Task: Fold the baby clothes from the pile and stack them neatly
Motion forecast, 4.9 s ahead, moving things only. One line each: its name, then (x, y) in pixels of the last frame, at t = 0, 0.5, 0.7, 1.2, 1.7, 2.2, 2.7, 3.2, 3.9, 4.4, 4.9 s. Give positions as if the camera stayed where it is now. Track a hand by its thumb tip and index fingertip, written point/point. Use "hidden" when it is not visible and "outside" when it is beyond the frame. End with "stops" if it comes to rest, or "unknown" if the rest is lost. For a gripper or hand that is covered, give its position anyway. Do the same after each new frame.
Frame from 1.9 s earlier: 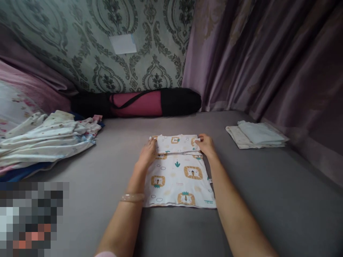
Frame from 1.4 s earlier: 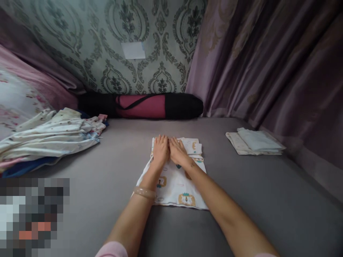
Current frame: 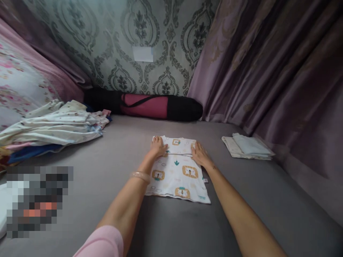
left hand: (166, 145)/(161, 138) (158, 156)/(157, 148) (157, 157)/(158, 149) (155, 158)/(155, 149) (153, 156)/(151, 154) (151, 158)/(148, 156) (147, 163)/(143, 164) (146, 176)/(140, 174) (141, 184)/(143, 183) (136, 186)/(141, 182) (138, 178)/(143, 175)
right hand: (193, 148)/(196, 143) (184, 147)/(189, 141) (184, 147)/(189, 141) (170, 148)/(172, 141) (156, 145)/(157, 138) (150, 143)/(154, 136) (153, 148)/(154, 140) (173, 204)/(168, 186) (206, 207)/(199, 197) (208, 202)/(200, 201) (213, 195)/(204, 191)

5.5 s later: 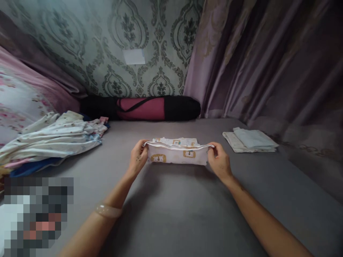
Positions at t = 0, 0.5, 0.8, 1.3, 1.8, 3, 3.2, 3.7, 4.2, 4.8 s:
left hand: (148, 145)/(151, 144) (152, 136)/(155, 134) (153, 138)/(151, 137) (149, 140)/(148, 142) (153, 157)/(151, 158) (151, 156)/(155, 150) (153, 160)/(157, 152) (152, 159)/(156, 154) stops
right hand: (210, 148)/(208, 145) (201, 135)/(199, 133) (199, 139)/(199, 136) (201, 142)/(202, 138) (201, 160)/(201, 161) (191, 146)/(190, 139) (183, 145)/(187, 138) (183, 144)/(186, 138) (173, 145)/(176, 139) (161, 144)/(164, 137)

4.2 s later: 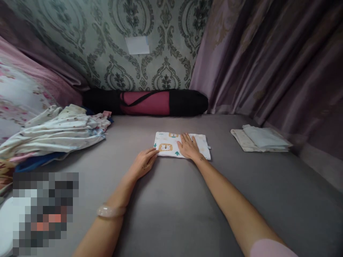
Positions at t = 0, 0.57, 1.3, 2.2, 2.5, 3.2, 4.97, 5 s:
left hand: (157, 156)/(161, 152) (156, 156)/(160, 153) (152, 152)/(155, 150) (144, 148)/(147, 147) (151, 147)/(154, 142) (174, 142)/(171, 135) (158, 145)/(154, 149) (158, 146)/(153, 150)
right hand: (179, 142)/(182, 135) (166, 141)/(169, 133) (155, 140)/(159, 132) (149, 145)/(152, 138) (164, 142)/(165, 134) (179, 143)/(181, 136) (200, 148)/(205, 150) (201, 150)/(206, 151)

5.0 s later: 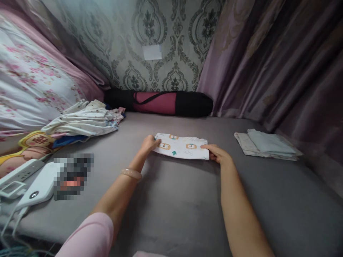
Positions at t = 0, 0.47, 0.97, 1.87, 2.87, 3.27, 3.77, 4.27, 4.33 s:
white lion-print baby shirt: (181, 146) (182, 157) (180, 153) (165, 151) stops
left hand: (160, 140)/(156, 143) (160, 145)/(157, 143) (178, 152)/(179, 146) (159, 154)/(161, 148) (156, 151)/(150, 155) (153, 151)/(150, 157) (150, 151)/(150, 156) (143, 147)/(146, 148) (143, 147)/(147, 148)
right hand: (199, 147)/(204, 149) (201, 157)/(205, 158) (198, 149)/(198, 146) (162, 144)/(163, 144) (171, 138)/(168, 135) (160, 148)/(165, 139) (159, 146)/(162, 138) (148, 147)/(157, 139) (148, 148)/(155, 139)

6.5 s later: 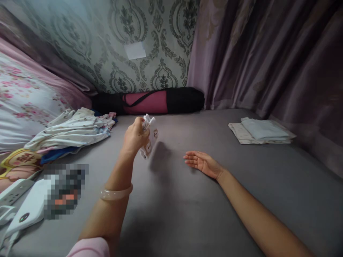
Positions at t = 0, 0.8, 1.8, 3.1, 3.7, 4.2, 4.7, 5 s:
white lion-print baby shirt: (150, 136) (170, 152) (168, 152) (164, 150) (168, 151) (166, 152) (169, 151) (175, 143)
left hand: (149, 131)/(146, 123) (164, 136)/(168, 134) (175, 140)/(175, 142) (186, 151)/(184, 141) (171, 151)/(168, 140) (159, 143)/(155, 144) (167, 146)/(169, 141) (168, 139)/(171, 132)
right hand: (194, 152)/(187, 154) (192, 153)/(187, 154) (177, 170)/(175, 169) (189, 152)/(185, 155) (187, 153)/(183, 156) (177, 146)/(181, 155) (176, 147)/(178, 152) (202, 139)/(184, 144)

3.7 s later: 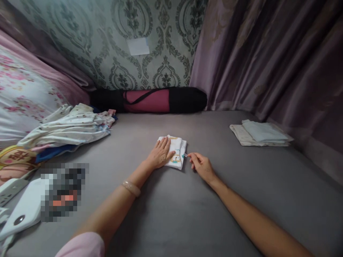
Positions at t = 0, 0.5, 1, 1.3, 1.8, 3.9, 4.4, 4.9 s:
white lion-print baby shirt: (173, 152) (170, 153) (176, 153) (186, 146) (207, 151) (272, 121) (270, 121) (258, 121)
left hand: (174, 152)/(172, 141) (162, 143)/(157, 145) (173, 147)/(174, 142) (174, 140)/(176, 133) (189, 145)/(188, 138) (190, 144)/(185, 138) stops
right hand: (192, 155)/(187, 157) (181, 147)/(184, 156) (181, 148)/(182, 153) (208, 141)/(190, 145) (220, 141)/(205, 142) (280, 124)/(282, 119) (255, 121)/(258, 120) (252, 121)/(255, 121)

